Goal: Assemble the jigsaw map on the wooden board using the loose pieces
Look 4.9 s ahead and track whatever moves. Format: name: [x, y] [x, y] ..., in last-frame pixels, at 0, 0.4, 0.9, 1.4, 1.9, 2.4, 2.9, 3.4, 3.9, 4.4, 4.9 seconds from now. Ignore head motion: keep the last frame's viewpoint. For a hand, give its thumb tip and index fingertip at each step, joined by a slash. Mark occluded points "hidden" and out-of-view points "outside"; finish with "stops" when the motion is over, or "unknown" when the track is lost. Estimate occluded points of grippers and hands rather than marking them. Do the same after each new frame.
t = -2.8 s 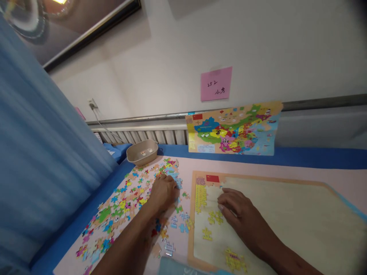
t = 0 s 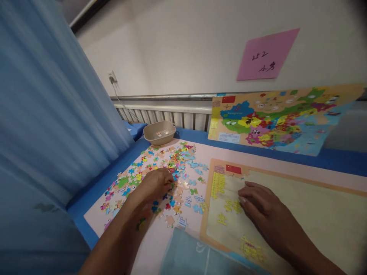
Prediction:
left hand: [166, 183]/[169, 187] [157, 181]/[160, 187] [164, 185]/[163, 188] [164, 196]/[168, 200] [173, 192]/[172, 201] [195, 206]/[197, 208] [200, 211]/[199, 209] [196, 208]/[200, 210] stops
right hand: [242, 197]/[238, 200] [240, 198]/[238, 200] [240, 199]/[238, 200] [240, 199]/[238, 200] [243, 198]/[240, 200] [242, 200]/[240, 207] [244, 202]/[242, 207] [244, 200]/[242, 205] [242, 210]/[240, 205] [242, 214]/[240, 208] [241, 217]/[240, 210]

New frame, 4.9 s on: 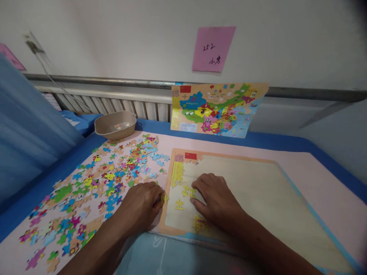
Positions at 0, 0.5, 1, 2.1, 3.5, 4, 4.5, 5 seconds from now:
yellow jigsaw piece: [186, 191] [184, 192] [180, 194] hidden [174, 193] stops
left hand: [157, 198]/[157, 203] [158, 196]/[157, 202] [158, 195]/[157, 200] [158, 195]/[156, 201] [165, 224]/[169, 208] [165, 220]/[169, 201] [165, 225]/[170, 194] [168, 221]/[171, 198]
right hand: [194, 198]/[194, 192] [191, 202]/[182, 193] [189, 204]/[178, 200] [187, 199]/[183, 201] [187, 199]/[178, 197] [186, 199]/[177, 195] [184, 200]/[176, 194] [186, 191]/[174, 186]

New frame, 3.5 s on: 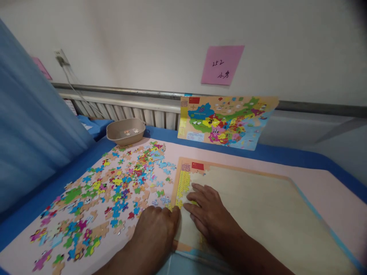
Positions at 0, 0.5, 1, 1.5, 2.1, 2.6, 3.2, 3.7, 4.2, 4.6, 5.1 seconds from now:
left hand: [170, 236]/[174, 219] [169, 232]/[174, 211] [170, 238]/[175, 205] [173, 234]/[177, 209] [174, 232]/[178, 207] [173, 232]/[178, 207] [172, 204]/[173, 208] [172, 204]/[176, 203] [172, 204]/[176, 202] [171, 201]/[177, 200] [174, 205]/[174, 205]
right hand: [194, 212]/[184, 208] [192, 212]/[183, 206] [190, 213]/[182, 205] [193, 203]/[181, 196] [191, 201]/[178, 197] [187, 200]/[178, 198] [187, 200]/[177, 196] [188, 201]/[177, 196] stops

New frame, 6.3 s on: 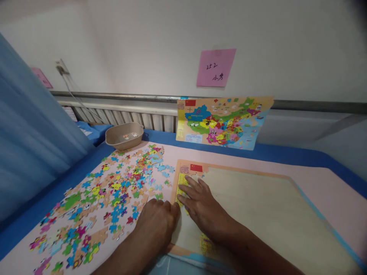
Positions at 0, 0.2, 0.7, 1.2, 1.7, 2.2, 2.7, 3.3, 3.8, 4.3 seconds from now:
left hand: [168, 220]/[172, 212] [167, 222]/[172, 213] [166, 223]/[172, 213] [166, 228]/[172, 214] [172, 238]/[179, 210] [168, 224]/[179, 206] [165, 236]/[171, 221] [169, 240]/[172, 218] [165, 234]/[171, 218] [169, 236]/[174, 218]

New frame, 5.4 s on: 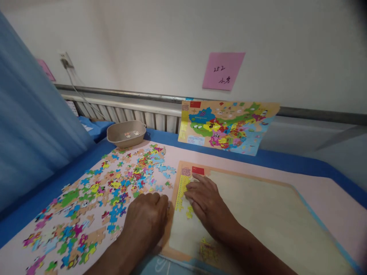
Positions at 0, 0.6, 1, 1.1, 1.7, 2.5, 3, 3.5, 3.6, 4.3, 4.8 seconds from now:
yellow jigsaw piece: hidden [166, 212] [166, 212] [166, 212] [166, 212] [166, 212] [166, 212] [166, 212] [166, 212] [174, 220] [177, 215]
yellow jigsaw piece: hidden [200, 214] [200, 214] [200, 214] [200, 214] [201, 216] [202, 226] hidden hidden hidden hidden
left hand: [161, 206]/[161, 209] [151, 188]/[147, 196] [150, 188]/[146, 196] [150, 188]/[145, 195] [150, 195]/[148, 203] [148, 206]/[151, 212] [152, 211]/[157, 214] [154, 215]/[158, 215] [155, 214]/[158, 215] [163, 220]/[166, 223] [167, 218]/[168, 221]
right hand: [192, 197]/[184, 197] [205, 201]/[207, 211] [210, 212]/[209, 214] [210, 214]/[209, 215] [213, 216]/[213, 217] [206, 220]/[207, 219] [210, 221]/[208, 223] [199, 222]/[198, 224] [198, 222]/[199, 226] [196, 224]/[198, 229] [190, 225]/[188, 225]

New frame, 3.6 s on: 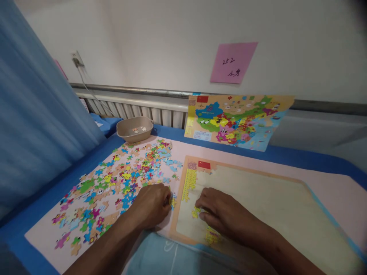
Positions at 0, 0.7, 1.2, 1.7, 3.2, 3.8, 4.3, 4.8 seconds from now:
yellow jigsaw piece: [174, 202] [181, 209] [185, 205] [184, 207] [180, 207] [180, 207] [181, 207] [182, 210]
left hand: [164, 203]/[166, 205] [171, 209]/[174, 212] [175, 208]/[176, 210] [175, 208]/[176, 210] [166, 203]/[174, 204] [169, 207]/[177, 208] [172, 208]/[177, 208] [171, 205]/[174, 213]
right hand: [204, 212]/[205, 216] [202, 214]/[205, 219] [196, 214]/[195, 215] [196, 216]/[190, 213] [197, 216]/[195, 217] stops

